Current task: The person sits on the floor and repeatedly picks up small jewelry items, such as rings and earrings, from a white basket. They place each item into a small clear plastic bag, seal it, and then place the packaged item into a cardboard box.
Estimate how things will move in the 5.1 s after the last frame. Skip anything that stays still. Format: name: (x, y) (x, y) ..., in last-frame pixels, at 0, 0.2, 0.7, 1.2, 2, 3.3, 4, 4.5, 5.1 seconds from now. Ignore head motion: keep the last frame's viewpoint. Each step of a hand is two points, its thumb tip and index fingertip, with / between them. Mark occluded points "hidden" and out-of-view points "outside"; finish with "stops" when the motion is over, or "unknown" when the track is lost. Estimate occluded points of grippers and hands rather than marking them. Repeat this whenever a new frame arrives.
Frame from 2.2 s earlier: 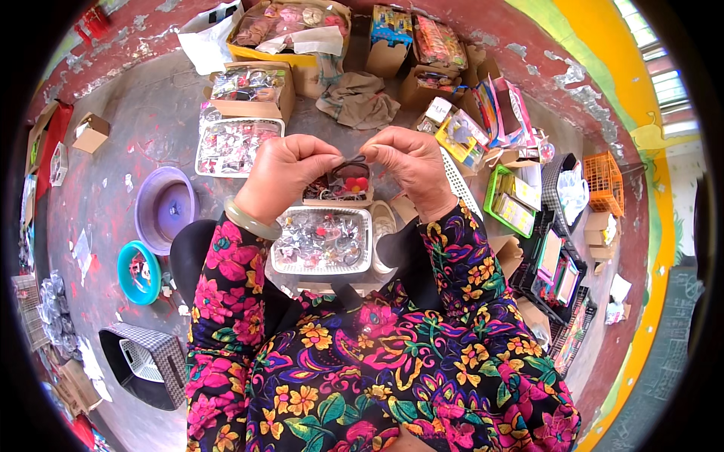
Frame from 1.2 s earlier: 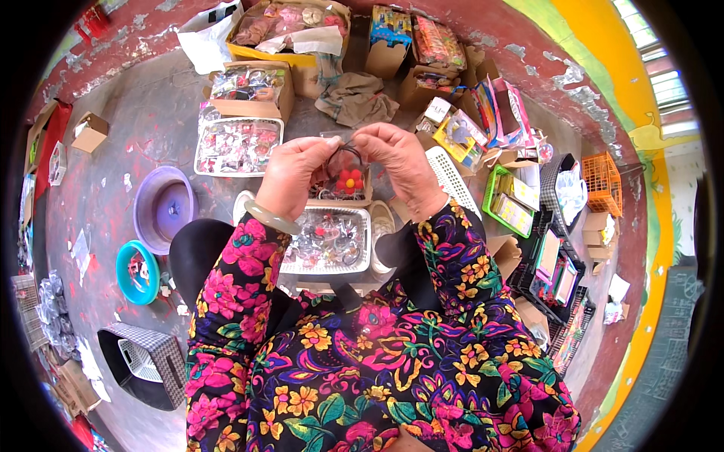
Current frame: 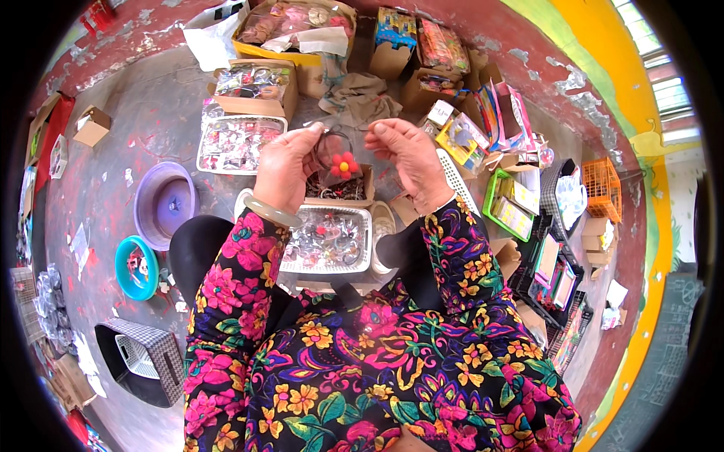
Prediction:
bagged hair tie with red flower: (337, 157) (331, 149) (337, 175) (319, 239) (287, 233) stops
stack of clear bags with red strips: hidden hidden hidden hidden hidden (432, 190) (294, 144) (311, 159) (309, 162)
left hand: (314, 128)/(331, 131) (303, 122)/(319, 124) (249, 116)/(269, 110) (226, 122)/(248, 114) (233, 116)/(251, 114) (262, 126)/(277, 131) (285, 127)/(296, 121) (308, 144)/(316, 137) (308, 147)/(316, 138)
right hand: (378, 129)/(372, 127) (344, 153)/(338, 149) (356, 172)/(355, 166) (317, 244)/(321, 245) (389, 108)/(383, 106) (436, 194)/(442, 195) (321, 131)/(325, 133) (320, 136)/(325, 139) (315, 150)/(324, 134)

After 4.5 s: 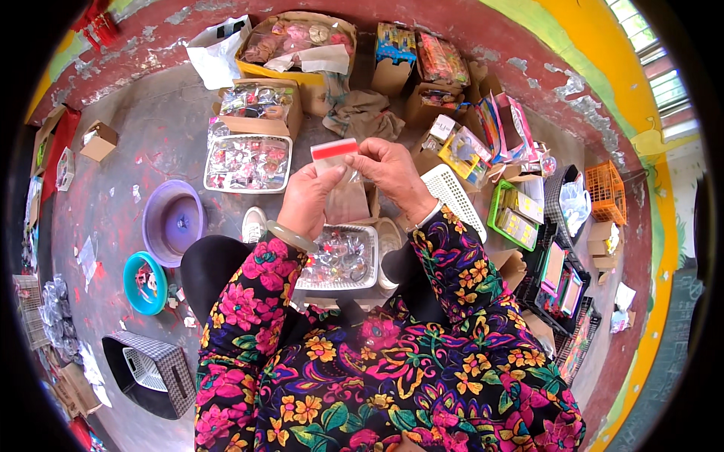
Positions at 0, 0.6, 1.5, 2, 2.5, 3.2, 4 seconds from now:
stack of clear bags with red strips: (342, 181) (340, 184) (312, 165) (358, 204) (349, 191) stops
left hand: (339, 167)/(345, 161) (339, 170)/(345, 161) (308, 154)/(309, 144) (363, 190)/(366, 181) (344, 167)/(354, 168) (345, 171)/(351, 166) (351, 172)/(355, 168)
right hand: (349, 159)/(354, 162) (346, 173)/(354, 158) (340, 174)/(342, 173) (360, 175)/(360, 169) (362, 156)/(370, 158) (359, 161)/(369, 164) (359, 164)/(360, 165)

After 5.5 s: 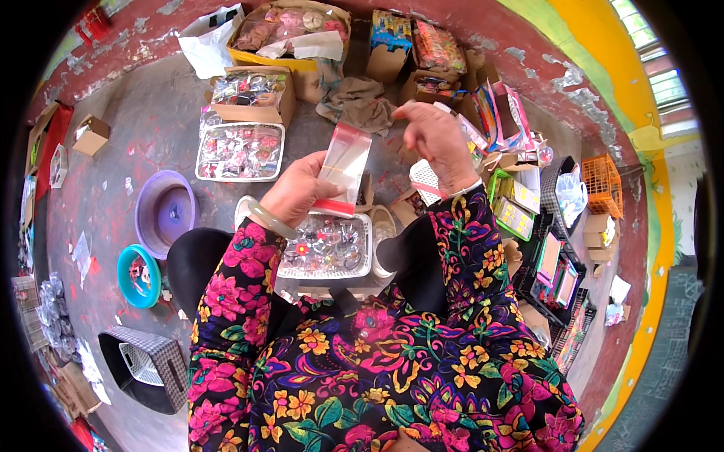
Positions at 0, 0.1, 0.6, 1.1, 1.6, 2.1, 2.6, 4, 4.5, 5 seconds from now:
stack of clear bags with red strips: (342, 179) (344, 183) (439, 142) (447, 206) hidden hidden hidden hidden hidden hidden
single clear bag with red strip: hidden hidden (467, 138) (444, 127) (406, 111) (333, 130) (342, 156) (350, 183) (355, 185) (351, 154)
left hand: (345, 190)/(351, 163) (343, 194)/(352, 165) (331, 155)/(332, 144) (347, 170)/(350, 165) (349, 155)/(350, 141) (312, 138)/(321, 133) (328, 148)/(337, 148) (344, 172)/(349, 174) (341, 177)/(351, 174) (327, 157)/(331, 149)
right hand: (410, 109)/(399, 119) (381, 138)/(375, 139) (465, 157)/(461, 159) (462, 210)/(456, 216) (440, 110)/(431, 109) (366, 134)/(360, 132) (372, 170)/(373, 157) (362, 174)/(356, 173) (360, 177)/(359, 175) (372, 138)/(367, 140)

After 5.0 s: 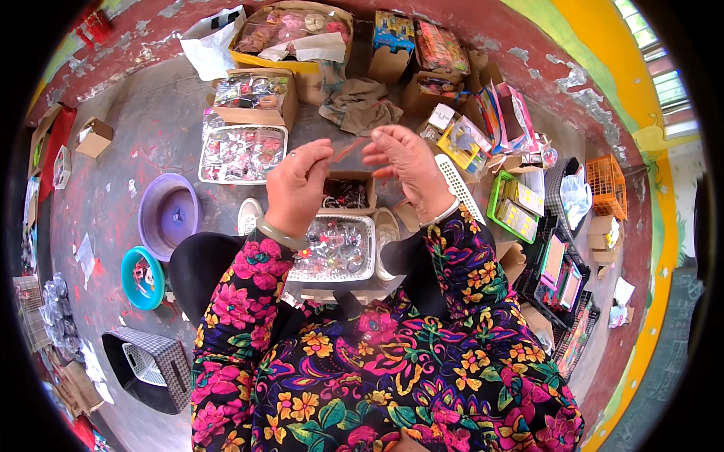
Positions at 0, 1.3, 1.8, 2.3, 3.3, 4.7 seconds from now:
single clear bag with red strip: (350, 158) (353, 166) (356, 181) (357, 187) (358, 186) (329, 157)
left hand: (326, 161)/(330, 153) (342, 172)/(348, 172) (349, 184)/(352, 183) (353, 197)/(358, 187) (357, 197)/(361, 186) (310, 156)/(320, 150)
right hand: (371, 141)/(366, 144) (366, 151)/(365, 140) (361, 178)/(362, 178) (358, 189)/(360, 180) (360, 186)/(357, 168) (347, 151)/(347, 133)

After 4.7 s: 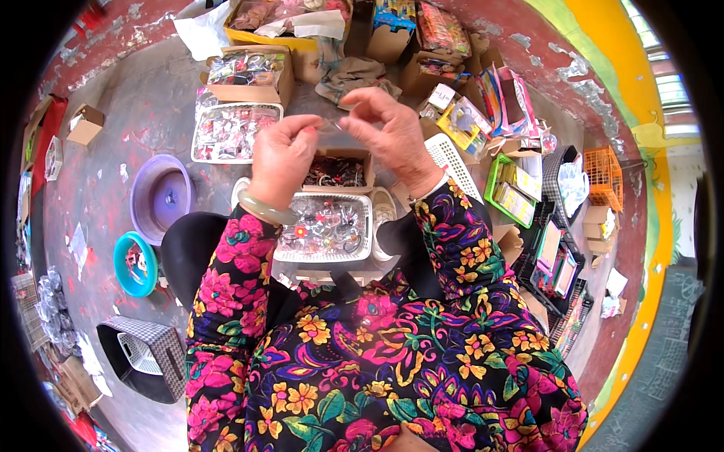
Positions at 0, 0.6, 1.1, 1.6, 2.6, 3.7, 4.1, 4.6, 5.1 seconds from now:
single clear bag with red strip: (328, 130) (296, 120) (299, 134) (306, 130) (286, 118) (333, 149) (327, 146) (333, 164) (336, 162)
pale hair tie with dark charm: hidden hidden hidden hidden (357, 127) (355, 122) (366, 109) (349, 143) (358, 143)
left hand: (307, 130)/(318, 123) (277, 128)/(293, 120) (285, 144)/(295, 132) (291, 132)/(306, 124) (284, 121)/(296, 115) (328, 141)/(345, 138) (321, 139)/(339, 140) (331, 153)/(341, 161) (332, 149)/(346, 151)
right hand: (347, 124)/(347, 105) (340, 169)/(336, 169) (332, 185)/(327, 185) (338, 169)/(339, 168) (368, 117)/(359, 115) (357, 123)/(352, 115) (369, 123)/(365, 113) (365, 149)/(354, 136) (366, 150)/(357, 140)

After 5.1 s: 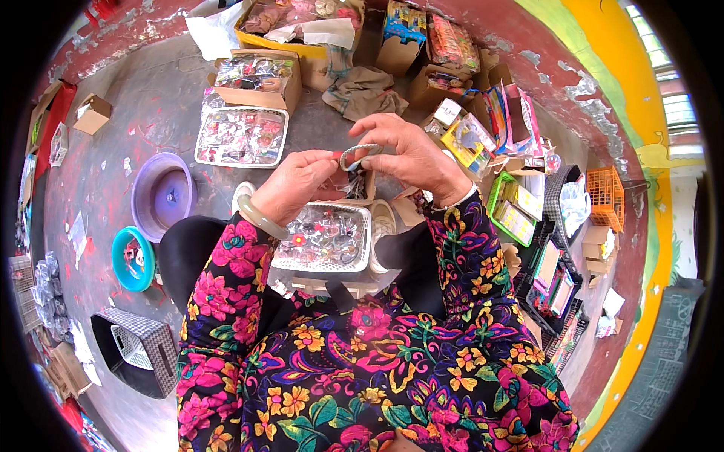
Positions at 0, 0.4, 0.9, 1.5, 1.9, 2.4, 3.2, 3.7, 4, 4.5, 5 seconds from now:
pale hair tie with dark charm: (360, 157) (361, 153) (358, 164) (359, 156) (354, 152) (356, 159) (348, 174) (343, 165) (346, 170) (346, 172) (348, 177)
left hand: (334, 161)/(348, 163) (347, 172)/(356, 158) (352, 176)/(358, 162) (341, 158)/(357, 150) (327, 143)/(348, 141) (331, 148)/(351, 145) (333, 150)/(352, 148) (326, 144)/(347, 144) (332, 148)/(351, 148) (335, 148)/(354, 147) (339, 151)/(356, 150)
right hand: (367, 164)/(359, 154) (364, 156)/(363, 149) (357, 165)/(357, 154) (370, 139)/(367, 133) (369, 157)/(362, 132) (359, 161)/(357, 148) (358, 164)/(350, 158) (376, 158)/(368, 150) (363, 162)/(362, 154) (364, 161)/(361, 155) (363, 165)/(356, 158)

